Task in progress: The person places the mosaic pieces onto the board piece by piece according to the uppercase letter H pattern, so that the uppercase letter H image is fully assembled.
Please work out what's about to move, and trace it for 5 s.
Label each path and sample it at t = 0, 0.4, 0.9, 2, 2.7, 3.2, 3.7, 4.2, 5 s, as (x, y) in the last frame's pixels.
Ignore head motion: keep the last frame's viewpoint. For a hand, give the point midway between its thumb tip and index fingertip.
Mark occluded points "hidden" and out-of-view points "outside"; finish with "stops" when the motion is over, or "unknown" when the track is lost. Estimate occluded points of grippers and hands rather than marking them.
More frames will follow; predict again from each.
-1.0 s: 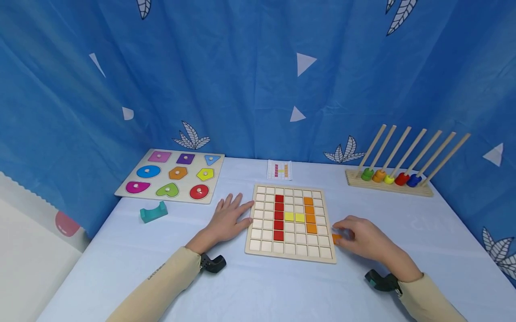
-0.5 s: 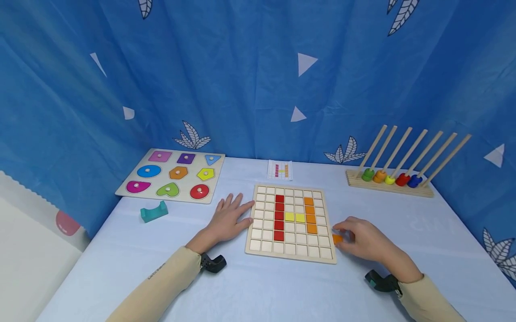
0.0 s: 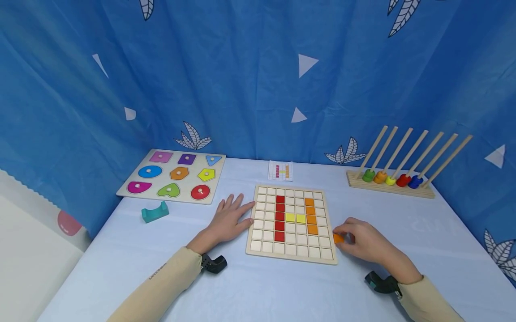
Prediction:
orange square mosaic tile: (339, 239) (339, 238) (339, 238) (339, 238) (339, 237) (332, 235) (321, 234) (316, 236) (315, 238)
right hand: (336, 243) (337, 242) (337, 242) (337, 241) (338, 240) (329, 239) (318, 239) (313, 241) (312, 242)

